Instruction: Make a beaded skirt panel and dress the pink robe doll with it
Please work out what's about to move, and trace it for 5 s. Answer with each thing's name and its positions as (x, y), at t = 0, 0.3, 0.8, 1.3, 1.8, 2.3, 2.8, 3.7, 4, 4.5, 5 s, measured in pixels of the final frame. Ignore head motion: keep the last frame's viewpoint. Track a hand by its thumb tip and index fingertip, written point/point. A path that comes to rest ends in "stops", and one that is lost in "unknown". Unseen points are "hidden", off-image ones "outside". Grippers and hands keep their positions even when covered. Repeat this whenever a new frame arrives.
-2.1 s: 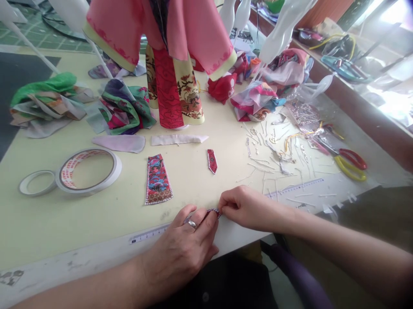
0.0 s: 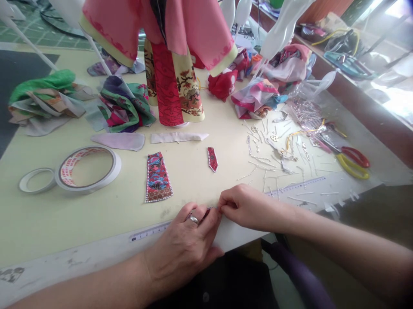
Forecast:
narrow red beaded strip: (212, 209) (213, 209) (217, 211) (219, 210) (218, 213) (205, 220) (205, 220) (192, 184) (192, 179) (190, 182) (189, 190)
left hand: (219, 241)/(221, 216) (220, 240)/(222, 214) (222, 243)/(223, 213) (220, 243)/(223, 217) (215, 237)/(221, 220) (186, 219)/(187, 221) (191, 209)/(190, 216) (187, 158)/(195, 156) (199, 213)/(201, 194) (195, 218)/(199, 198) (165, 204)/(168, 194)
right hand: (228, 207)/(224, 216) (228, 207)/(226, 216) (237, 208)/(230, 210) (239, 219)/(227, 213) (236, 219)/(224, 208) (238, 219)/(227, 213) (233, 222)/(222, 218) (206, 213)/(190, 206) (213, 187)/(201, 184) (216, 161)/(208, 161) (213, 175)/(213, 181)

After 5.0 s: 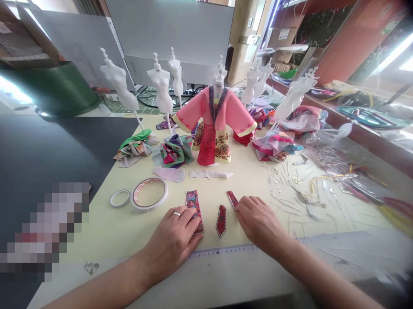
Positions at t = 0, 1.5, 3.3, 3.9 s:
wide embroidered beaded panel: (194, 210) (197, 209) (193, 229) (193, 229)
narrow red beaded strip: (233, 200) (235, 214) (235, 220) (235, 220)
large white tape roll: (150, 194) (150, 194) (163, 196) (194, 232)
left hand: (199, 231)/(201, 222) (220, 235)/(222, 234) (146, 189)/(155, 200) (169, 228)/(179, 221)
right hand: (239, 210)/(238, 217) (242, 222)/(238, 224) (242, 257)/(235, 252) (211, 254)/(202, 244)

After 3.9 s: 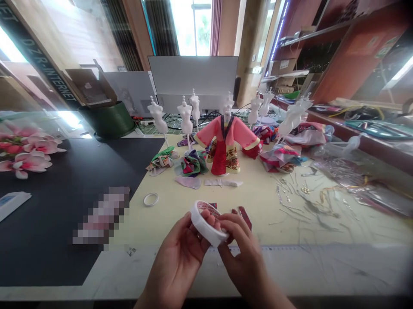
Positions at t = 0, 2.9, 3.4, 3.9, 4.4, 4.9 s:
large white tape roll: (210, 222) (238, 243) (234, 243) (233, 246) (233, 247) (223, 244)
red and yellow scissors: hidden hidden (299, 274) (287, 281) (285, 282) (280, 284)
left hand: (193, 213)/(201, 207) (237, 252)/(232, 232) (234, 252)/(235, 232) (234, 252)/(234, 235) (232, 253)/(233, 234) (225, 248)/(227, 227)

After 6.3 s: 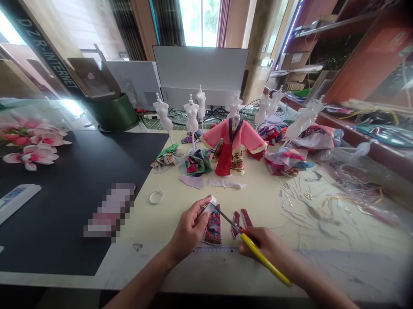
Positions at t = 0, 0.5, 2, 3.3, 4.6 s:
large white tape roll: (206, 211) (205, 211) (186, 203) stops
red and yellow scissors: (246, 239) (245, 237) (245, 240) (249, 245) (236, 263)
small white tape piece: hidden hidden (206, 215) (208, 224) (215, 220)
left hand: (210, 211)/(212, 199) (209, 211)/(209, 197) (206, 214)/(209, 217) (207, 221)/(205, 226) (215, 217)/(213, 223)
right hand: (238, 247)/(251, 251) (239, 246)/(251, 251) (243, 249)/(247, 236) (248, 276)/(251, 242) (241, 239)/(234, 238)

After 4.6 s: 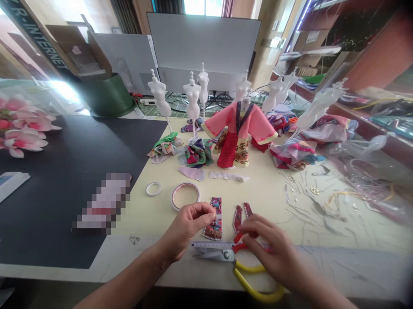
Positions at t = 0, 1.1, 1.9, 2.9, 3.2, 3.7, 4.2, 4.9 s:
small white tape piece: (217, 217) (245, 208) (225, 198) (215, 195) stops
left hand: (217, 214)/(215, 220) (209, 206)/(219, 207) (212, 215)/(220, 211) (213, 210)/(216, 206) stops
right hand: (245, 237)/(237, 236) (247, 210)/(249, 218) (231, 201)/(227, 201) (224, 199)/(217, 199) stops

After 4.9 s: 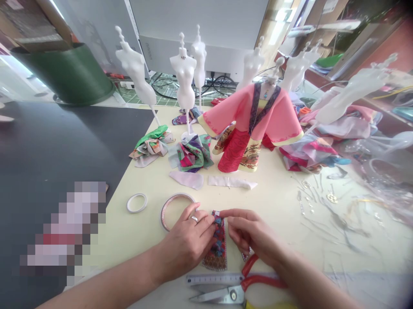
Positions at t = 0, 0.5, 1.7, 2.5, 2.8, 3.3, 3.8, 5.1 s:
left hand: (215, 234)/(218, 227) (214, 235)/(219, 227) (221, 246)/(220, 224) (226, 252)/(221, 223) (226, 253)/(221, 222) (225, 252)/(221, 221) (226, 253)/(222, 222) (200, 224)/(192, 220)
right hand: (228, 219)/(217, 217) (227, 216)/(221, 222) (225, 219)/(214, 219) (229, 226)/(216, 214) (228, 228)/(215, 221) (229, 226)/(218, 218) (229, 226)/(220, 221) (244, 212)/(235, 205)

